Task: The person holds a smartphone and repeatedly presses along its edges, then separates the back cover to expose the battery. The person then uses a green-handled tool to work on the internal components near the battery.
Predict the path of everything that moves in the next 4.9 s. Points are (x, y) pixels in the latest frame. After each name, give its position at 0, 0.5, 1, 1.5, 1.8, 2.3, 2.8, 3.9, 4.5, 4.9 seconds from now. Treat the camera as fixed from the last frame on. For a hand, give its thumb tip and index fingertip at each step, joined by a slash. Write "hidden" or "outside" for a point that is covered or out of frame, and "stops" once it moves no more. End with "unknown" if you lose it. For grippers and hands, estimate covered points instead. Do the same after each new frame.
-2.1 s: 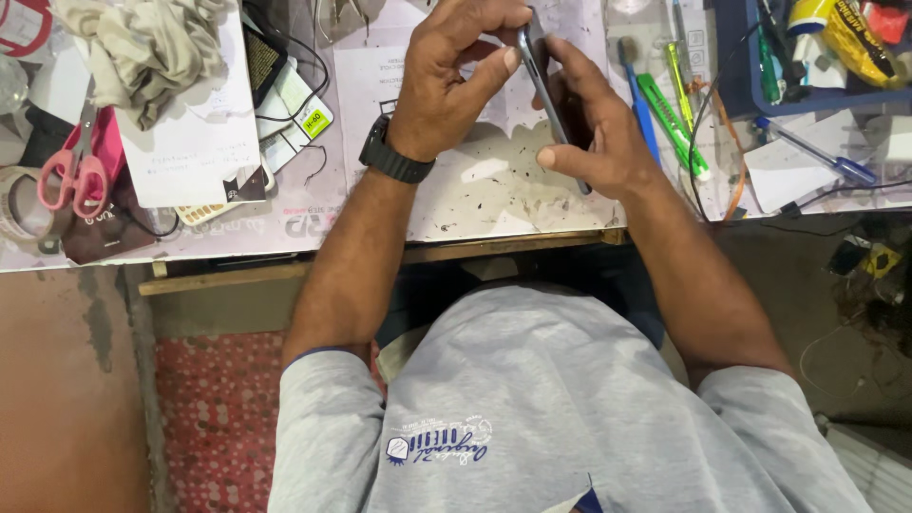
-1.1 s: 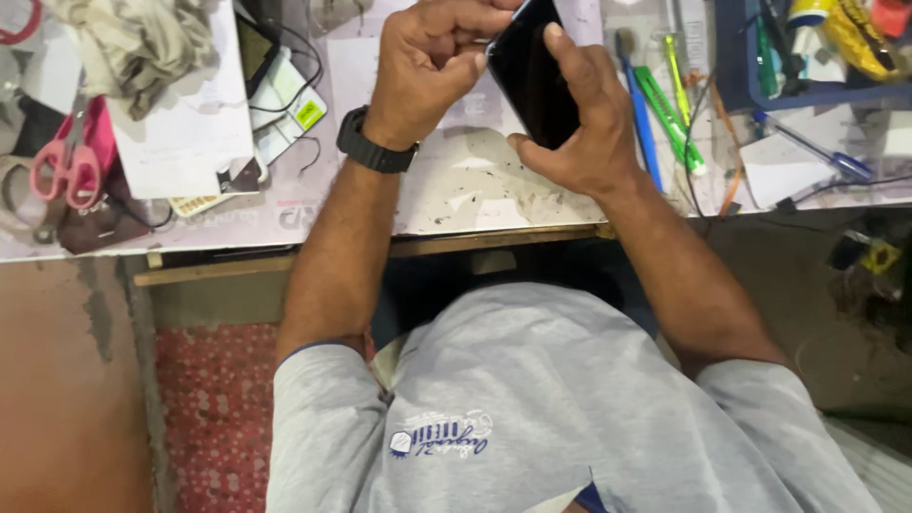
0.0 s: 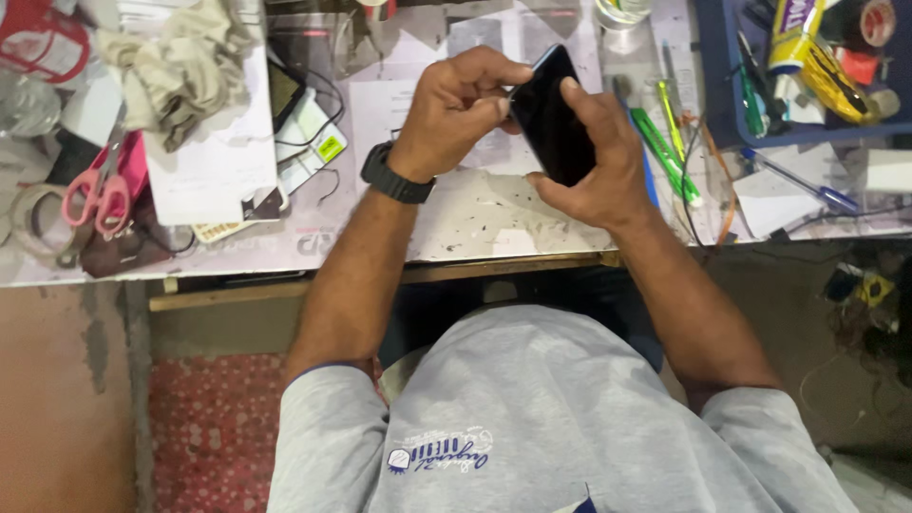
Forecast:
black smartphone: (557, 121) (556, 122) (549, 127) (556, 137) (556, 136) (554, 131) (556, 147) (562, 127) (545, 118) (540, 117)
left hand: (504, 103)/(528, 77) (503, 101)/(525, 78) (499, 99)/(521, 82) (502, 95)/(525, 90) (500, 97)/(526, 82) (495, 106)/(521, 78) (506, 108)/(527, 85) (523, 102)/(537, 66) (484, 68)/(487, 71) (477, 58)/(485, 62)
right hand: (533, 178)/(568, 81) (537, 181)/(564, 85) (533, 182)/(557, 89) (534, 188)/(562, 99) (536, 192)/(562, 100) (533, 191)/(560, 98) (542, 203)/(557, 105) (527, 179)/(582, 84) (519, 186)/(590, 79) (520, 187)/(584, 85)

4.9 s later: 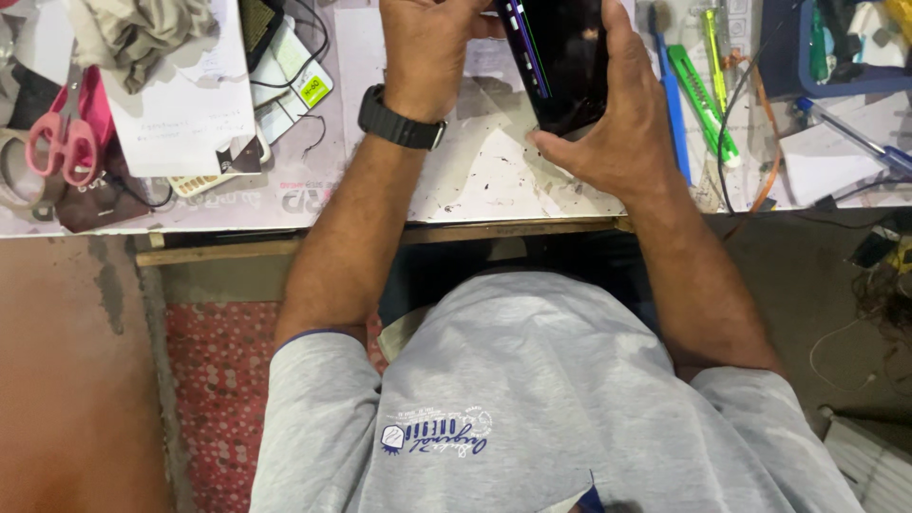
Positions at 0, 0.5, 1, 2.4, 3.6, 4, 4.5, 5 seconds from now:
black smartphone: (559, 51) (568, 54) (566, 55) (567, 59) (577, 39) (577, 43) (578, 46) (577, 51)
left hand: outside outside outside outside (509, 7)/outside (506, 5)/outside (508, 2)/outside (500, 8)/outside
right hand: (531, 137)/(615, 9) (530, 134)/(622, 11) (528, 137)/(621, 15) (529, 138)/(620, 16) (555, 130)/outside (560, 129)/outside (569, 134)/(616, 2) (569, 136)/(615, 6)

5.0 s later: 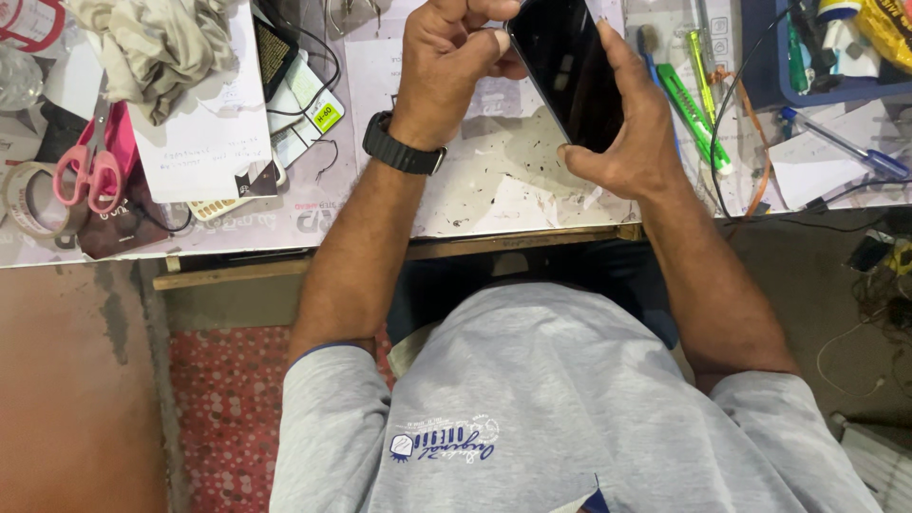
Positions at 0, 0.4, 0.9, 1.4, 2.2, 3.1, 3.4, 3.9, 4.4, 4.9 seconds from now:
black smartphone: (571, 71) (574, 72) (567, 74) (569, 71) (572, 73) (571, 69) (573, 69) (574, 68) (584, 70) (592, 84)
left hand: (499, 35)/(517, 7) (501, 35)/(518, 11) (494, 33)/(513, 21) (495, 33)/(510, 14) (502, 44)/(512, 17) (512, 47)/(516, 11) (516, 48)/(517, 13) (521, 49)/outside (542, 53)/outside (558, 88)/(578, 38)
right hand: (568, 150)/(605, 30) (571, 151)/(604, 33) (571, 150)/(608, 34) (568, 147)/(607, 33) (569, 149)/(602, 30) (566, 147)/(611, 31) (567, 147)/(610, 32) (566, 143)/(612, 27) (561, 137)/(615, 25) (588, 110)/(601, 41)

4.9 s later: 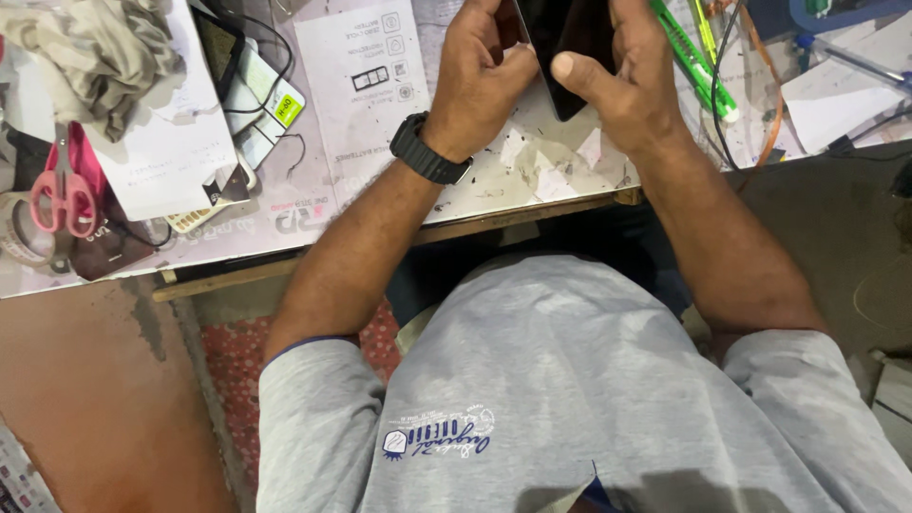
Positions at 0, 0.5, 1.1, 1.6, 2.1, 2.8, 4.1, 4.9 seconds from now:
black smartphone: (566, 38) (572, 43) (571, 42) (560, 11) (561, 1) (585, 12) (577, 60) (569, 77)
left hand: (531, 46)/outside (538, 67)/outside (547, 91)/outside (530, 56)/outside (496, 3)/outside (499, 27)/outside (486, 58)/(471, 51) (481, 49)/(509, 23)
right hand: (560, 73)/outside (568, 47)/outside (582, 26)/(579, 21) (544, 90)/outside (549, 93)/outside (573, 86)/outside (578, 108)/(580, 10) (582, 126)/(562, 25)

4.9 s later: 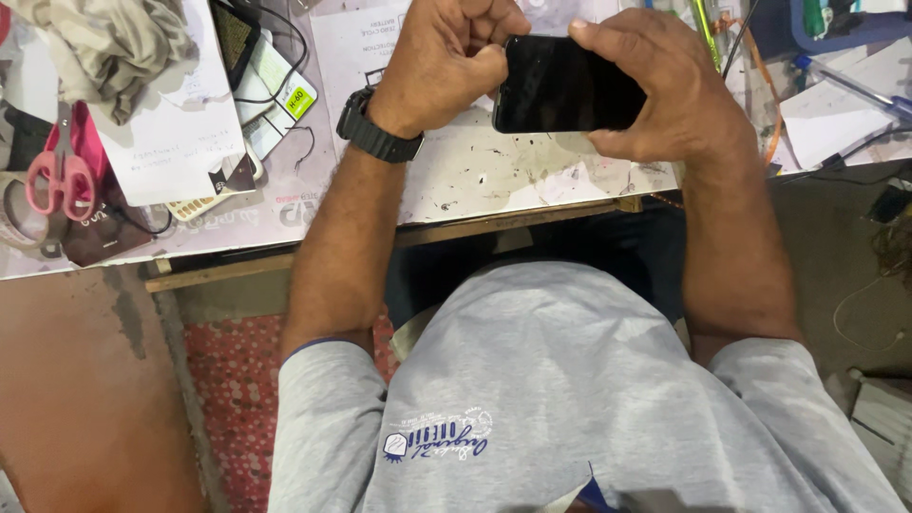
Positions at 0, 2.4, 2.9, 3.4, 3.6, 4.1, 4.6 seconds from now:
black smartphone: (581, 86) (595, 39) (595, 52) (594, 46) (588, 47) (576, 47) (571, 55)
left hand: (496, 53)/(526, 29) (544, 91)/(591, 17) (543, 89)/(594, 18) (547, 84)/outside (543, 81)/outside (536, 74)/outside (532, 65)/outside

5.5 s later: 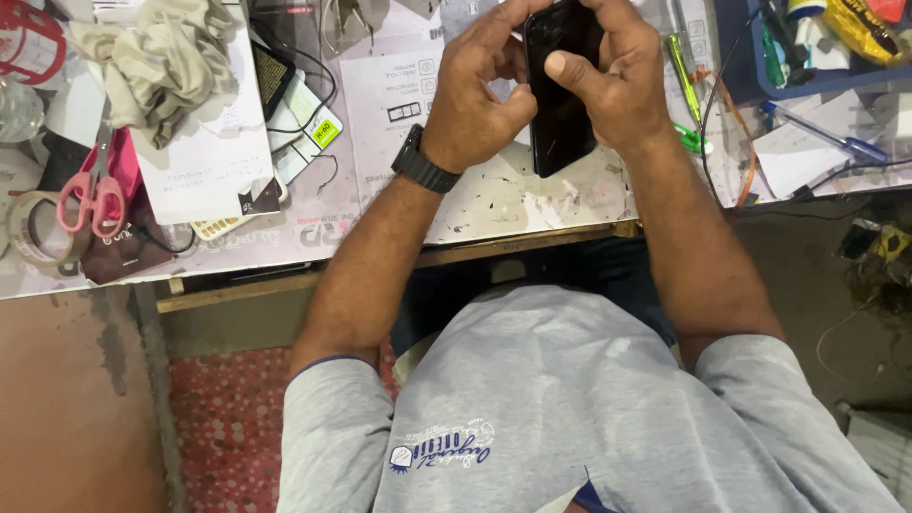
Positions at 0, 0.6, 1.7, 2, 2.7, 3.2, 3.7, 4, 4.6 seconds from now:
black smartphone: (563, 86) (562, 86) (569, 111) (580, 121) (570, 100) (572, 97) (565, 96) (573, 74) (538, 49)
left hand: (520, 86)/outside (524, 79)/(543, 3) (565, 103)/(558, 16) (574, 116)/(567, 23) (551, 93)/(559, 14) (541, 91)/(553, 15) (545, 92)/(551, 24) (564, 164)/(540, 6) (524, 96)/outside
right hand: (550, 65)/(554, 6) (548, 61)/(548, 13) (587, 62)/(563, 22) (594, 66)/(555, 45) (576, 73)/(571, 16) (572, 74)/(570, 18) (571, 68)/(578, 18) (620, 15)/(624, 5) (579, 39)/(579, 13)

